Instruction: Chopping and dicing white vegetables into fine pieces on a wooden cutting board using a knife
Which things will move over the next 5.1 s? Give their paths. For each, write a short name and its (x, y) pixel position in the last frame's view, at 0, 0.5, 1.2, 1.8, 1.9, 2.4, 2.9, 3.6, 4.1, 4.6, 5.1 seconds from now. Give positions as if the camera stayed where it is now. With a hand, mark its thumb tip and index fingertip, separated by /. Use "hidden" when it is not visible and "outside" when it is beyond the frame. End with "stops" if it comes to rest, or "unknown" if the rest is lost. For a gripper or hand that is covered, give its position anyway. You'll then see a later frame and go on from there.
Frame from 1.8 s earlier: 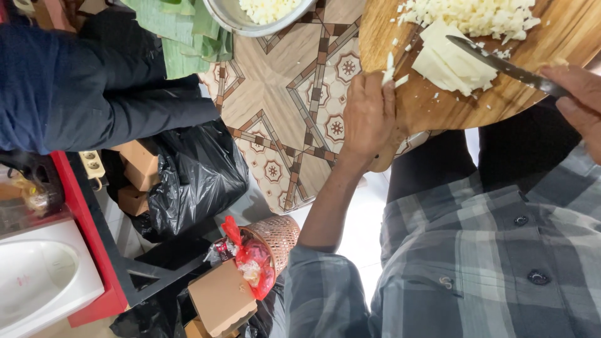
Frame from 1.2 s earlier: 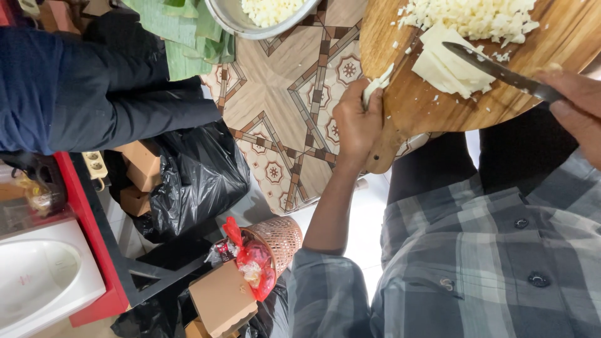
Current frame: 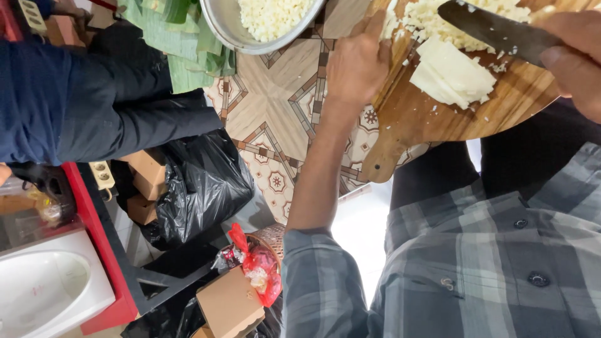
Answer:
kitchen knife: (512, 39) (542, 49) (470, 101) (431, 106) (431, 106) (434, 99) (433, 108) (432, 106) (433, 107) (438, 104) (441, 106)
bunch of white vegetable strips: (389, 23) (376, 37) stops
white vegetable slice: hidden (446, 85) (405, 101) (407, 102) (408, 100) (408, 100) (409, 98) (407, 98) (407, 99) (408, 102) (408, 104)
left hand: (381, 42)/(383, 14) (440, 85)/(471, 53) (375, 109)/(393, 93) (411, 110)/(395, 90) (411, 111)/(395, 90) (413, 110)/(396, 90) (413, 109)/(395, 91) (414, 111)/(395, 95) stops
right hand: (554, 49)/(537, 18) (586, 67)/(565, 63) (510, 126)/(492, 106) (494, 142)/(449, 112) (498, 138)/(445, 115) (482, 148)/(453, 96) (494, 144)/(449, 111) (486, 152)/(452, 108) (488, 149)/(451, 106) (483, 140)/(455, 98) (475, 125)/(454, 88)

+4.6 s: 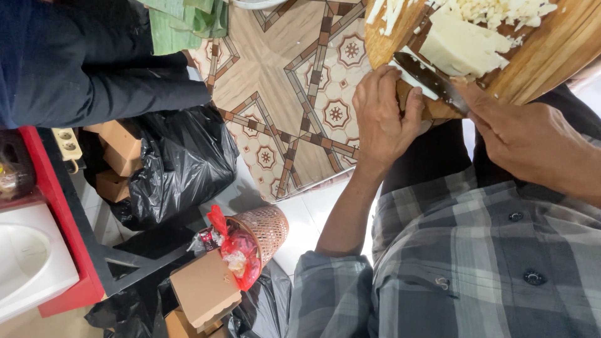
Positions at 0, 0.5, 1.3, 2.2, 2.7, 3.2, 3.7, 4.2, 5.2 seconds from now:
kitchen knife: (441, 87) (445, 88) (470, 76) (476, 82) (474, 87) (479, 84) (480, 83) (481, 85) (503, 89)
white vegetable slice: (414, 80) (415, 81) (414, 76) (410, 87) (407, 91) (406, 82) (384, 74) (371, 87) (381, 6)
left hand: (418, 90)/(400, 73) (418, 90)/(402, 74) (391, 102)/(411, 49) (384, 100)/(402, 85) (406, 104)/(398, 88) (406, 98)/(394, 77) (380, 83)/(379, 65) (373, 86)/(369, 76) (354, 99)/(366, 78)
right hand: (483, 127)/(460, 81) (478, 110)/(460, 71) (511, 105)/(497, 66) (513, 108)/(495, 72) (511, 112)/(492, 78) (517, 112)/(500, 76) (518, 109)/(500, 77) (517, 109)/(505, 79) (536, 118)/(516, 86)

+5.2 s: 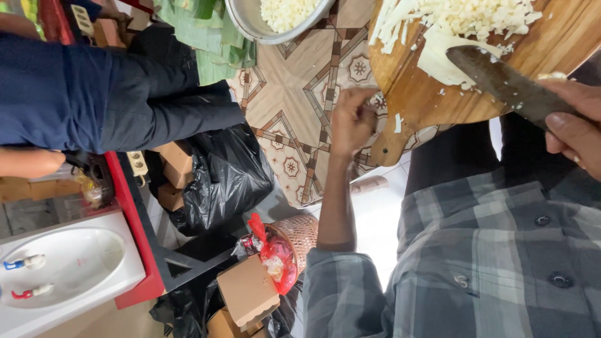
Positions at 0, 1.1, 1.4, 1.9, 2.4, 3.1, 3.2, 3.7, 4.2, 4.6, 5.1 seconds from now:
kitchen knife: (515, 89) (547, 114) (530, 97) (541, 78) (589, 61) (546, 89) (520, 93) (458, 100) (462, 95) (452, 105) (444, 108)
small white vegetable scrap: (398, 123) (392, 118) (383, 114) (372, 108) hidden hidden hidden hidden hidden hidden hidden
white vegetable slice: hidden hidden hidden hidden hidden (440, 80) (435, 93) (427, 97) stops
left hand: (370, 109)/(379, 89) (394, 125)/(382, 121) (384, 118)/(382, 119) (369, 111)/(375, 116) (380, 34)/(383, 16) (426, 89)/(434, 81) (413, 100)/(430, 89) (424, 105)/(416, 88) (422, 105)/(412, 87) stops
right hand: (552, 116)/(530, 85) (592, 143)/(565, 111) (576, 125)/(560, 107) (598, 114)/(588, 78) outside (595, 127)/(585, 84) (566, 126)/(546, 92) (499, 134)/(478, 98) (512, 130)/(492, 98) (511, 137)/(476, 107) (518, 134)/(466, 112)

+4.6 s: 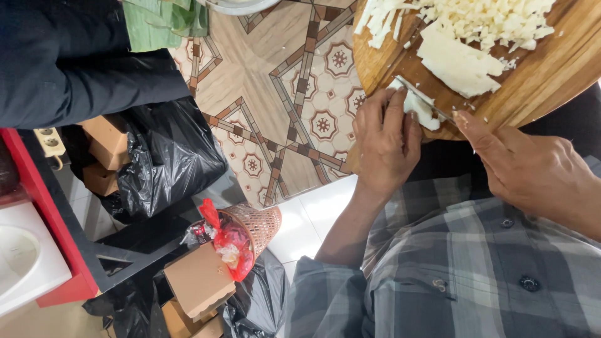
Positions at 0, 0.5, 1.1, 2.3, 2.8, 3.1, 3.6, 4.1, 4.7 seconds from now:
kitchen knife: (437, 110) (429, 114) (443, 104) (446, 107) (439, 111) (439, 111) (444, 108) (445, 109) (457, 93)
left hand: (409, 113)/(401, 90) (411, 112)/(401, 92) (410, 114)/(400, 92) (412, 113)/(398, 97) (410, 113)/(396, 98) (412, 114)/(397, 97) (413, 111)/(397, 99) (411, 112)/(396, 100) (404, 115)/(393, 109)
right hand: (490, 150)/(463, 117) (500, 150)/(454, 123) (488, 149)/(472, 109) (491, 146)/(473, 104) (495, 148)/(465, 113) (500, 154)/(467, 113) (492, 153)/(470, 106) (492, 149)/(470, 105) (498, 128)/(479, 91)

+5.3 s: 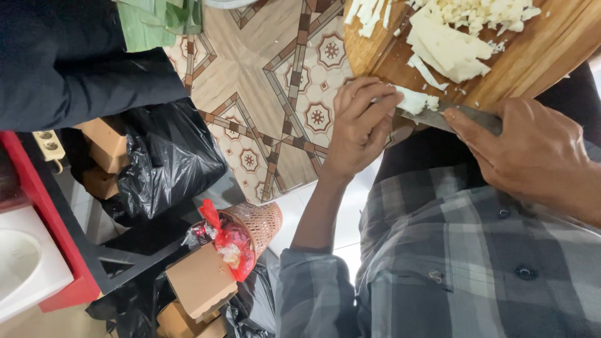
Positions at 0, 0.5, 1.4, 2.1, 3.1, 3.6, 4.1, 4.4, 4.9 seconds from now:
kitchen knife: (451, 117) (453, 121) (446, 128) (450, 88) (480, 83) (491, 78) (501, 71) (507, 64) (524, 60)
white vegetable slice: (413, 100) (417, 102) (424, 106) (417, 110) (420, 111) (419, 102) (418, 97) (383, 48) outside
left hand: (392, 108)/(400, 97) (403, 96)/(401, 90) (408, 114)/(420, 102) (397, 122)/(409, 107) (391, 104)/(411, 97) (393, 100)/(401, 98) (395, 97)/(399, 93) (376, 58)/(380, 49) (384, 34)/(388, 17)
right hand: (467, 146)/(443, 107) (474, 141)/(455, 118) (457, 143)/(435, 125) (493, 108)/(474, 82) (518, 102)/(515, 132) (535, 107)/(515, 85) (541, 104)/(542, 137) (550, 96)/(551, 135) (565, 95)/(562, 129)

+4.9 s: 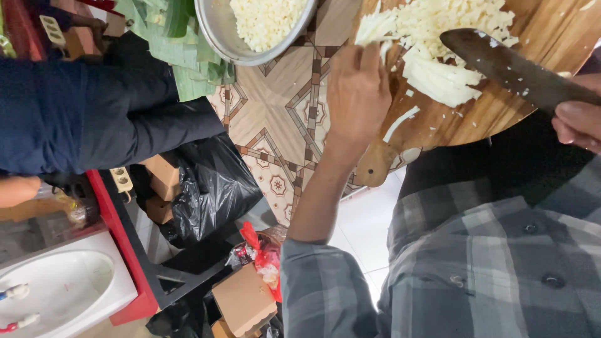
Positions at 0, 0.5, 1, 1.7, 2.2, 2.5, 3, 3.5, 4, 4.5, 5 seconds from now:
kitchen knife: (515, 72) (512, 74) (515, 72) (522, 74) (521, 76) (521, 78) (476, 117) (431, 127) (425, 121) (446, 128) (491, 104)
thin white vegetable strip: (399, 121) (399, 121) (386, 73) hidden hidden hidden hidden hidden hidden hidden hidden
narrow white vegetable slice: hidden hidden hidden (419, 83) (409, 84) (415, 89) (396, 115) (394, 118) (392, 115) (402, 119) (371, 54)
left hand: (377, 65)/(377, 52) (387, 70)/(382, 75) (376, 80)/(376, 88) (412, 90)/(431, 80) (409, 90)/(415, 87) (408, 96)/(408, 92) (370, 120)/(369, 106) (391, 123)/(386, 117) (390, 122)/(382, 115) (388, 123)/(395, 117) (364, 62)/(361, 58)
right hand: (557, 102)/(568, 134) (554, 107)/(567, 141) (557, 104)/(567, 138) (560, 105)/(569, 141) (557, 107)/(568, 142) (559, 109)/(566, 145) (524, 140)/(500, 114) (484, 156)/(454, 124) (489, 148)/(448, 115) (529, 148)/(485, 127) (556, 130)/(529, 106)

